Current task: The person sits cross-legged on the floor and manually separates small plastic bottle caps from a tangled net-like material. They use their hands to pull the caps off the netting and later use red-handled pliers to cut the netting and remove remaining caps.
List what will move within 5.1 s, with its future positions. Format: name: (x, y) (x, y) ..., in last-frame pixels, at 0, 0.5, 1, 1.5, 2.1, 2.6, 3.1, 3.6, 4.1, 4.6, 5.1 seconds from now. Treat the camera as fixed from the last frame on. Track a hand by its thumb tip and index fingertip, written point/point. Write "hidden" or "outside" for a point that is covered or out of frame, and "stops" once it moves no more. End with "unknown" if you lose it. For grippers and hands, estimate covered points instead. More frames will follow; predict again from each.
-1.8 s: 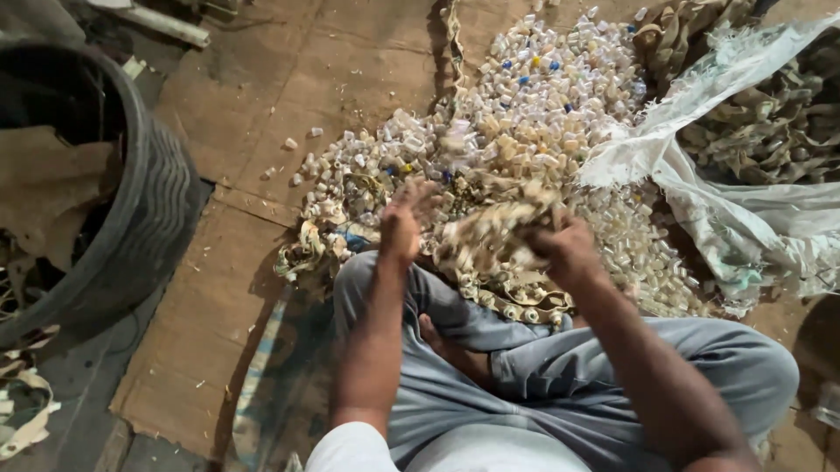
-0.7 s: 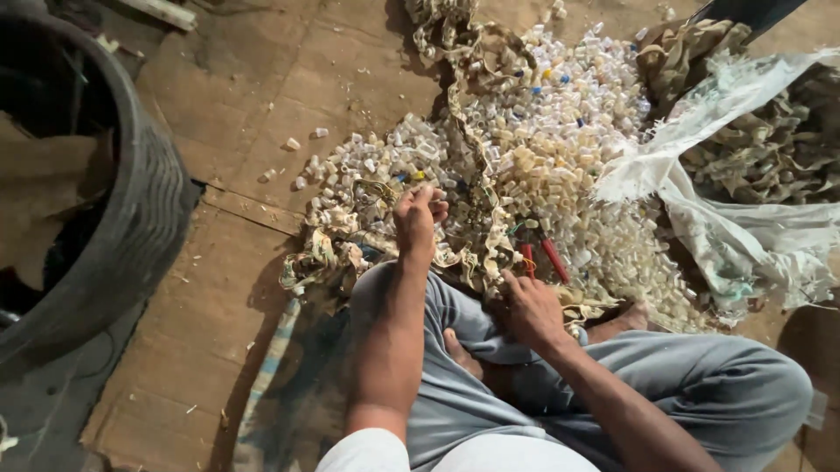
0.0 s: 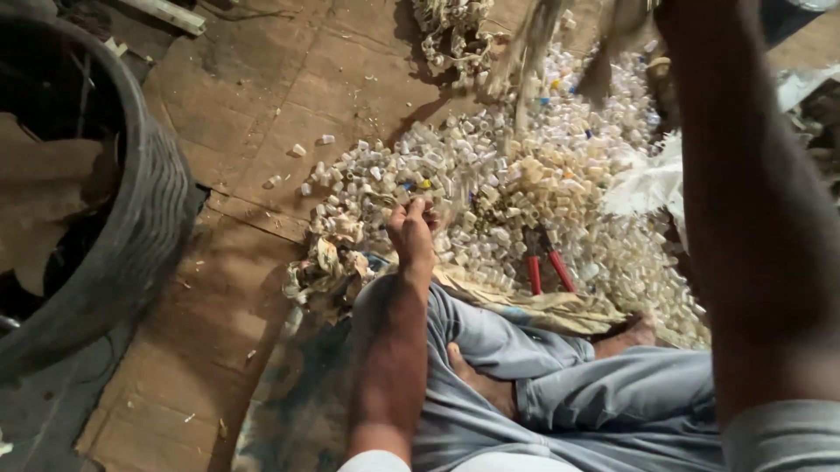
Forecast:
red-handled pliers: (542, 256) (542, 256) (542, 256) (542, 256) (542, 256) (542, 256) (542, 256) (542, 256) (542, 256) (542, 256) (566, 263)
long tangled beige strip with plastic caps: (532, 72) (443, 137) (459, 210) (616, 204) (599, 208) (588, 221) (557, 216) (555, 219) (549, 214) stops
left hand: (419, 198)/(425, 197) (366, 198)/(362, 195) (435, 190)/(427, 189) (596, 142)/(608, 148) (561, 278)/(559, 258) (535, 172)/(560, 178) (545, 259)/(553, 262) (555, 264)/(545, 259) (567, 270)/(546, 259) (546, 256)/(536, 247) (544, 252)/(533, 245)
right hand: (613, 24)/outside (556, 268)/(556, 239) (651, 321)/(654, 302) (553, 282)/(561, 244) (677, 156)/(670, 141) (568, 296)/(565, 273) (570, 279)/(561, 266) (587, 273)/(572, 274) (587, 270)/(578, 262) (592, 267)/(592, 250) (580, 272)/(587, 264)

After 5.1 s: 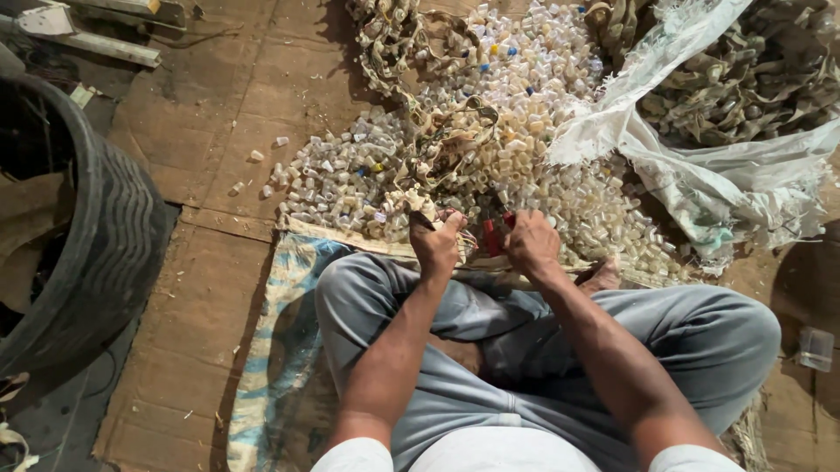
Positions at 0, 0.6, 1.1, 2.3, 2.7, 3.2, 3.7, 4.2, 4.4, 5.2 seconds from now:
red-handled pliers: (497, 224) (499, 203) (530, 188) (469, 251) (472, 250) (468, 249) (485, 239) (514, 216) (530, 188) (542, 182)
left hand: (458, 214)/(445, 208) (445, 209)/(428, 201) (431, 204)/(419, 194) (434, 207)/(409, 195) (437, 203)/(405, 191) (435, 206)/(425, 204) (433, 201)/(425, 196) (454, 226)/(445, 219) (463, 237)/(461, 230) (474, 227)/(473, 220)
right hand: (510, 230)/(518, 222) (515, 218)/(508, 224) (528, 224)/(518, 224) (478, 287)/(477, 287) (479, 277)/(477, 268) (465, 272)/(476, 289) (486, 264)/(487, 271) (508, 244)/(503, 229) (498, 221)/(506, 215) (514, 212)/(523, 202)

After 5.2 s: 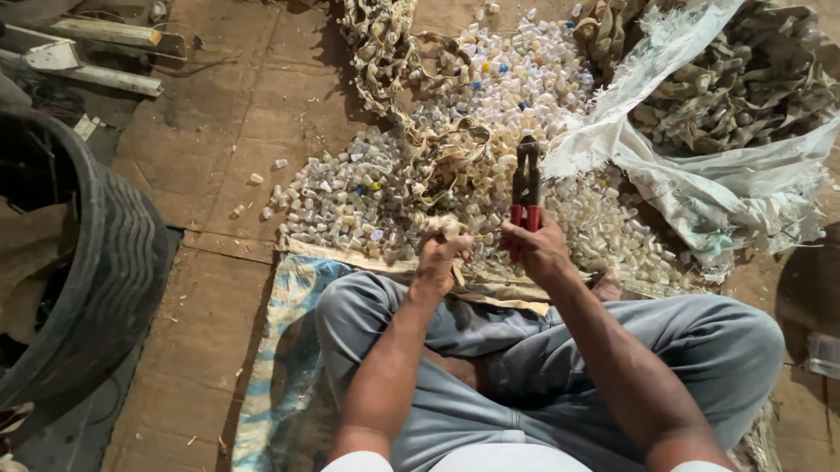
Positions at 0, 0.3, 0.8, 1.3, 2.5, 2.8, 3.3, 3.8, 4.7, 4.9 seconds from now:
red-handled pliers: (526, 195) (513, 209) (516, 215) (475, 264) (496, 252) (499, 254) (500, 215) (510, 211) (496, 246) (485, 258)
long tangled beige strip with plastic caps: (440, 193) (435, 192) (425, 188) (425, 188) (429, 187) (429, 186) (430, 192) (435, 191) (425, 191) (423, 190)
left hand: (469, 241)/(468, 234) (466, 237)/(469, 235) (441, 219)/(445, 221) (432, 216)/(436, 219) (427, 219)/(432, 217) (441, 226)/(445, 221) (469, 246)/(456, 250) (469, 238)/(467, 238) (447, 226)/(441, 222) (438, 222)/(433, 217)
right hand: (507, 224)/(515, 214) (504, 227)/(507, 224) (507, 253)/(506, 240) (482, 294)/(479, 287) (487, 267)/(490, 282) (494, 268)/(492, 270) (489, 240)/(490, 232) (494, 239)/(501, 229) (495, 266)/(492, 256) (494, 286)/(486, 266)

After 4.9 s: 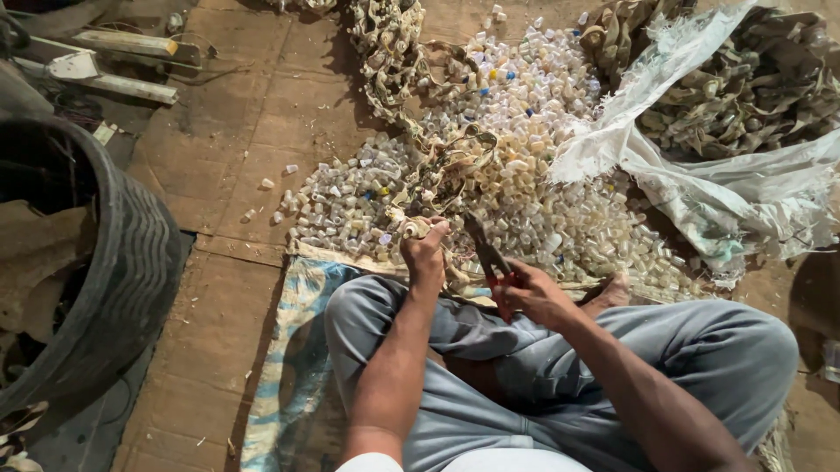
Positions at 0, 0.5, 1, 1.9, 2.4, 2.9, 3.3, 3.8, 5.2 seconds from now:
red-handled pliers: (491, 262) (484, 272) (484, 263) (511, 256) (515, 222) (529, 219) (517, 238) (507, 242) (487, 269)
left hand: (445, 226)/(440, 222) (453, 226)/(451, 225) (455, 229)/(453, 227) (464, 239)/(453, 246) (476, 260)/(474, 257) (471, 257)/(474, 241) (431, 240)/(448, 234) (452, 232)/(455, 238) (441, 231)/(447, 238)
right hand: (500, 290)/(492, 271) (492, 299)/(482, 269) (477, 285)/(485, 292) (508, 261)/(501, 266) (498, 244)/(504, 239) (506, 236)/(515, 229) (511, 236)/(511, 238) (503, 270)/(505, 244) (508, 305)/(487, 267)

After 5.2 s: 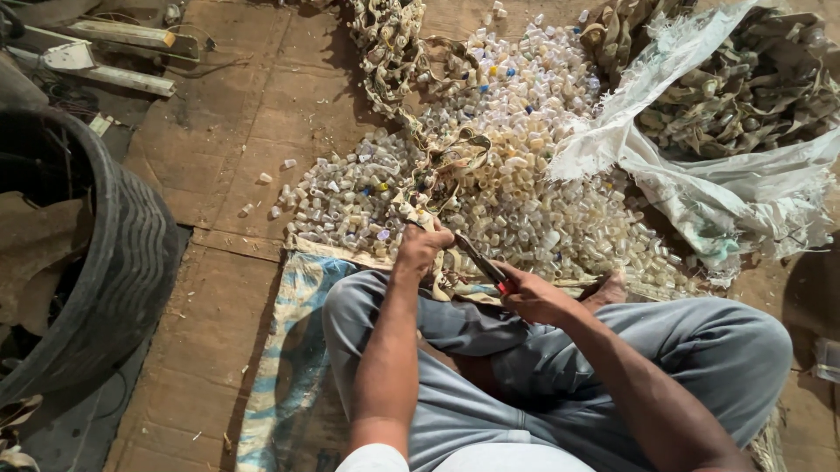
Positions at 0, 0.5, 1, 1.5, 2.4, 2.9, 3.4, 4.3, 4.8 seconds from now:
red-handled pliers: (487, 266) (480, 262) (467, 274) (507, 273) (484, 253) (485, 255) (496, 247) (488, 261) (484, 254)
left hand: (441, 228)/(447, 235) (450, 223)/(445, 226) (426, 211)/(417, 207) (426, 199)/(447, 218) (445, 230)/(446, 241) (445, 228)/(446, 232) (478, 235)/(474, 236) (443, 210)/(449, 232) (440, 215)/(444, 222)
right hand: (507, 302)/(487, 264) (477, 284)/(486, 294) (480, 310)/(482, 314) (498, 287)/(509, 303) (498, 284)/(490, 255) (494, 286)/(486, 270) (488, 265)/(485, 260) (500, 291)/(488, 278) (503, 283)/(497, 247)

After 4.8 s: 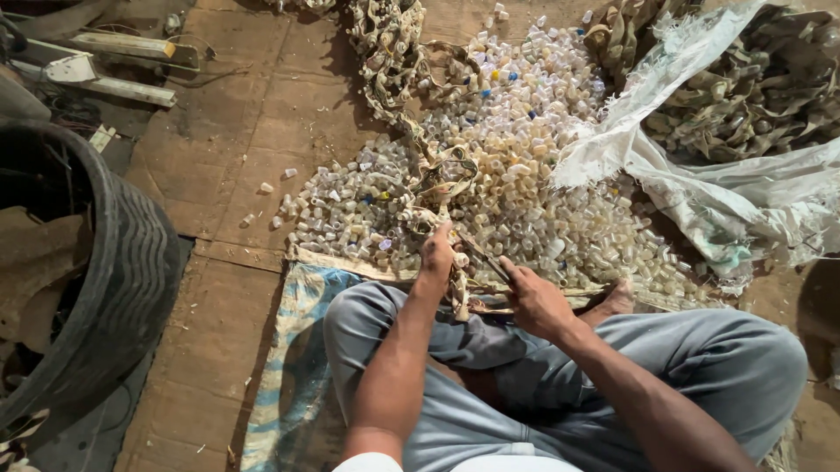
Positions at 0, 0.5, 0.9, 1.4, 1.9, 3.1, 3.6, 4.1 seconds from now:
red-handled pliers: (491, 264) (490, 262) (492, 261) (490, 264) (487, 272) (496, 265) (475, 279) (523, 287)
left hand: (446, 222)/(449, 229) (453, 227)/(463, 227) (455, 225)/(451, 260) (458, 225)/(458, 261) (451, 220)/(448, 241) (463, 233)/(452, 240) (442, 215)/(430, 239) (450, 219)/(437, 232)
right hand: (510, 293)/(504, 256) (513, 285)/(506, 252) (528, 283)/(512, 250) (508, 290)/(506, 264) (490, 298)/(497, 299) (496, 286)/(497, 291) (479, 306)/(490, 317) (513, 299)/(528, 324)

